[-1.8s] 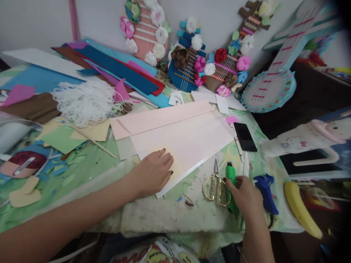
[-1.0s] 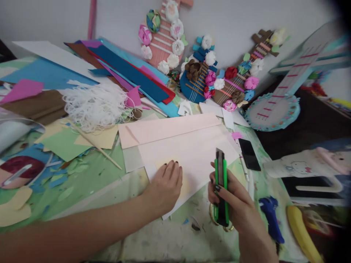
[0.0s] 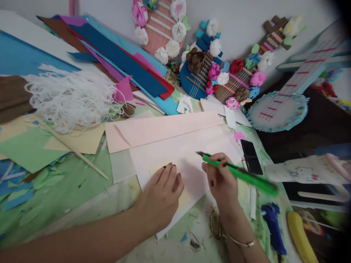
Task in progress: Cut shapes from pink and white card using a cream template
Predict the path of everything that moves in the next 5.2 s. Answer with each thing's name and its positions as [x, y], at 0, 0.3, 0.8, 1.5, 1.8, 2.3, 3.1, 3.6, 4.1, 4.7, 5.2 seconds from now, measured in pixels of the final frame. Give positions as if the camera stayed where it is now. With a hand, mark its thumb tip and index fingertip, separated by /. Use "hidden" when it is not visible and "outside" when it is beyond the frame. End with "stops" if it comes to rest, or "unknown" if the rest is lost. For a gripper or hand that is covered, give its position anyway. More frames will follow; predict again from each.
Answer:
green and black utility knife: [237, 173] [208, 183] [199, 183] [200, 182] [199, 183] [198, 183] [196, 185] [196, 188] stops
right hand: [211, 162]/[199, 160] [177, 171]/[183, 150] [174, 173]/[175, 158] [176, 172]/[175, 164] [175, 172]/[174, 165] [174, 173]/[173, 165] [174, 173]/[172, 166] stops

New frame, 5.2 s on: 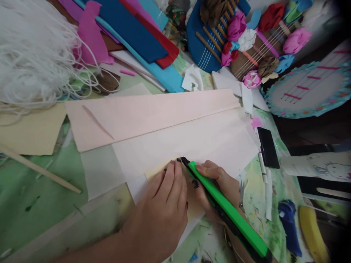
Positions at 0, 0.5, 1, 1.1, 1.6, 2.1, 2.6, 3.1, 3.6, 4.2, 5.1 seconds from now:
green and black utility knife: [224, 209] [224, 210] [223, 212] [223, 213] [225, 213] [226, 214] [227, 214] [229, 215] [229, 216] stops
right hand: [186, 180]/[184, 174] [186, 182]/[184, 176] [182, 183]/[181, 175] [181, 183]/[180, 174] [187, 183]/[184, 176] [188, 183]/[184, 177] [187, 185]/[185, 178] [189, 186]/[186, 181] [191, 187]/[187, 182] [193, 187]/[188, 184] [192, 191]/[189, 184]

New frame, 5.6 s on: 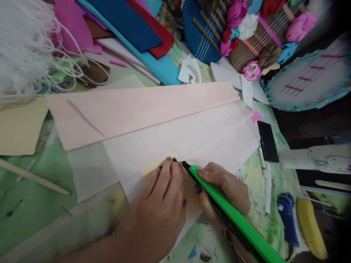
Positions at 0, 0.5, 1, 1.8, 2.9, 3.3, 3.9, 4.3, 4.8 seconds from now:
green and black utility knife: [231, 213] [230, 213] [230, 215] [230, 218] [234, 219] [233, 220] [235, 221] [239, 222] [240, 221]
left hand: [174, 200]/[172, 170] [174, 200]/[172, 170] [174, 202]/[171, 173] [174, 202]/[171, 174] [174, 201]/[171, 173] [174, 200]/[172, 173] [175, 202]/[172, 176] [174, 201]/[172, 176] [174, 201]/[172, 179]
right hand: [190, 184]/[185, 181] [190, 186]/[184, 180] [191, 187]/[185, 182] [191, 189]/[185, 183] [192, 191]/[189, 186] [192, 192]/[189, 187] [193, 196]/[190, 190] [195, 194]/[191, 191] [194, 191]/[192, 187]

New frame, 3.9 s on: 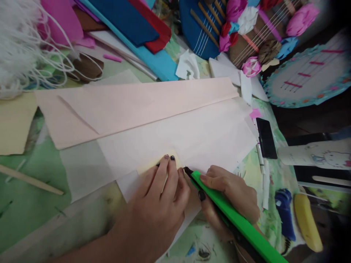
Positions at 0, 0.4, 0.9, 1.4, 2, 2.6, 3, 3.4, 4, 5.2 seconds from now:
green and black utility knife: [234, 218] [237, 219] [239, 218] [239, 218] [249, 227] [233, 237] [235, 241] [240, 245] [244, 249] [245, 255]
right hand: [191, 193]/[188, 188] [193, 192]/[189, 188] [192, 189]/[190, 184] [195, 189]/[191, 184] [192, 191]/[190, 183] [189, 203]/[188, 191] [192, 204]/[189, 195] [193, 203]/[189, 194] [197, 205]/[193, 199] [197, 214]/[194, 205]

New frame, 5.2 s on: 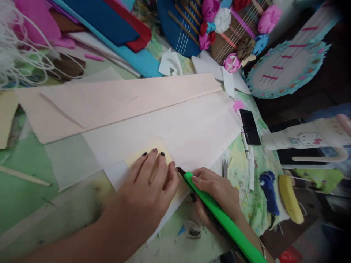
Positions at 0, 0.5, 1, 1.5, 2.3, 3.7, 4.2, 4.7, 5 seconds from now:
green and black utility knife: [220, 218] [225, 222] [226, 226] [226, 228] [229, 233] [231, 231] [224, 229] [227, 232] [229, 233]
left hand: [155, 179]/[160, 165] [162, 182]/[160, 165] [162, 182]/[161, 165] [160, 181]/[160, 166] [158, 181]/[160, 166] [165, 193]/[167, 178] stops
right hand: [183, 193]/[177, 183] [184, 196]/[177, 186] [187, 196]/[178, 189] [189, 198]/[181, 192] [189, 206]/[186, 198] [190, 207]/[188, 193] [190, 210]/[187, 193] [191, 211]/[188, 197] [190, 209]/[190, 195]

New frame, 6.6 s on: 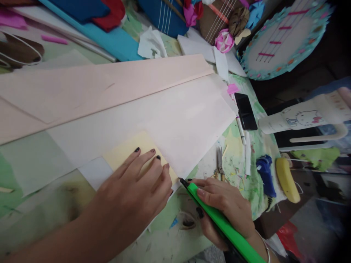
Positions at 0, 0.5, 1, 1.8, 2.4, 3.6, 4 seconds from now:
green and black utility knife: [222, 225] [224, 231] [196, 189] [142, 105] [144, 116] stops
left hand: [155, 186]/[155, 169] [156, 184]/[155, 169] [156, 185]/[154, 170] [151, 183]/[153, 170] [154, 181]/[140, 151] stops

